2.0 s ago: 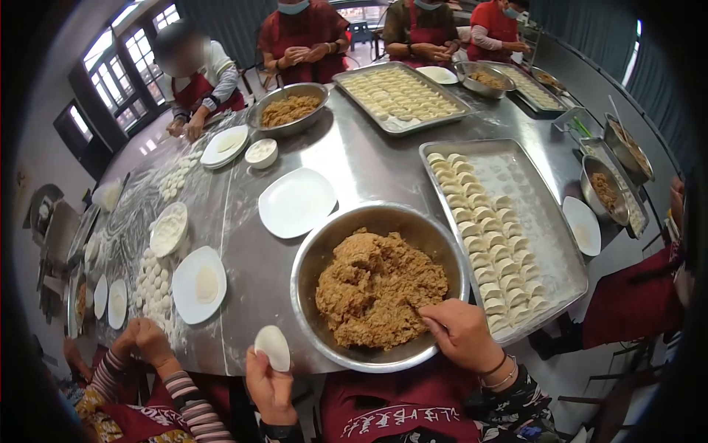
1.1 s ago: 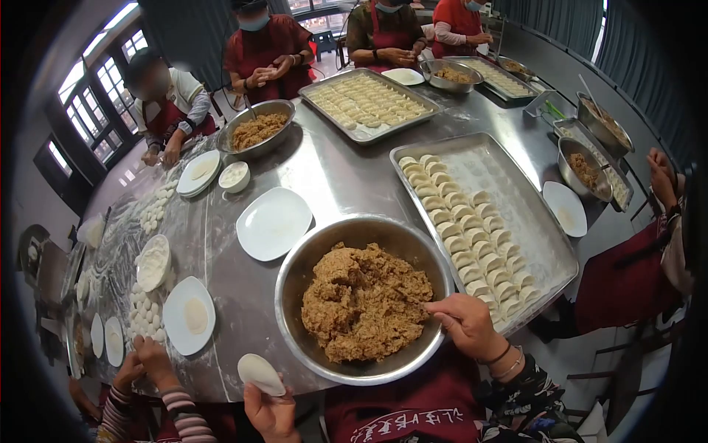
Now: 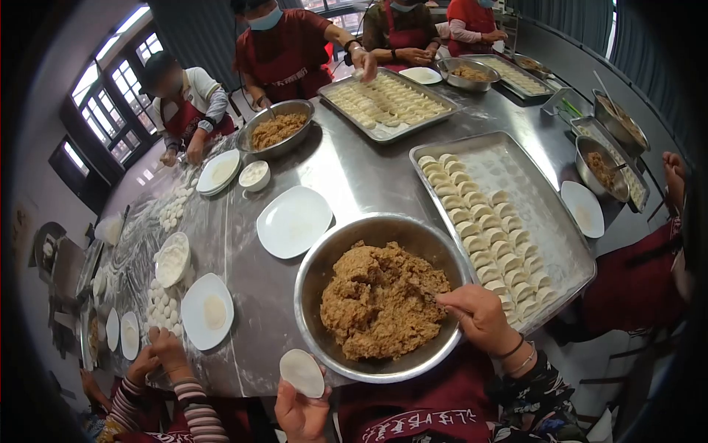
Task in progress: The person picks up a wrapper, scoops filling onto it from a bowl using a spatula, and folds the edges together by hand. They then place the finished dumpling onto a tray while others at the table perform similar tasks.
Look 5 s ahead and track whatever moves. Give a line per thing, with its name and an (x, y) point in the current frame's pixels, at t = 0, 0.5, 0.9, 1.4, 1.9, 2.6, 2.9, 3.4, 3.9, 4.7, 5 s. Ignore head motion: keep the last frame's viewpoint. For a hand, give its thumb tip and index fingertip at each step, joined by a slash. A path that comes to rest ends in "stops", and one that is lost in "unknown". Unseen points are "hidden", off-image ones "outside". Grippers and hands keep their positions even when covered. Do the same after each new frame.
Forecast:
round white dumpling wrapper: (302, 373) (317, 369) (359, 354) (354, 356) (346, 362) (344, 357) (352, 365) (324, 375) (386, 379) (400, 375) (399, 380)
flat metal filling spatula: (440, 302) (451, 300) (412, 346) (397, 367) (412, 342) (426, 322) (426, 327) (447, 320) (456, 310) stops
left hand: (276, 381)/(287, 357) (285, 380)/(303, 354) (312, 375)/(349, 332) (303, 373)/(346, 332) (295, 373)/(343, 339) (298, 369)/(342, 336) (297, 377)/(341, 343) (273, 388)/(309, 357) (338, 388)/(383, 356) (369, 386)/(392, 353) (394, 400)/(396, 356)
right hand: (451, 305)/(444, 296) (466, 295)/(455, 296) (452, 386)/(437, 382) (425, 406)/(407, 405) (437, 341)/(423, 338) (458, 314)/(446, 314) (463, 310)/(451, 312) (471, 326)/(462, 320) (418, 394)/(407, 397) (417, 391)/(416, 389) (415, 391)/(417, 383)

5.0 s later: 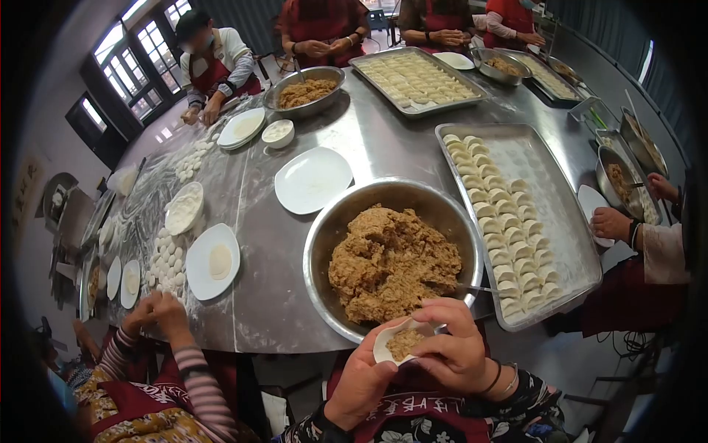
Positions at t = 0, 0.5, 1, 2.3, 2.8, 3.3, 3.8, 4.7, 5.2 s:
left hand: (395, 362)/(401, 320) (410, 363)/(402, 329) (407, 362)/(395, 327) (413, 358)/(405, 332) (407, 353)/(403, 330) (415, 364)/(415, 338) (413, 360)/(419, 336) (415, 360)/(420, 330) (410, 347)/(413, 320)
right hand: (417, 358)/(421, 348) (412, 351)/(418, 341) (429, 348)/(427, 332) (425, 351)/(434, 341) (422, 351)/(427, 341) (425, 351)/(431, 340) (419, 356)/(425, 347) stops

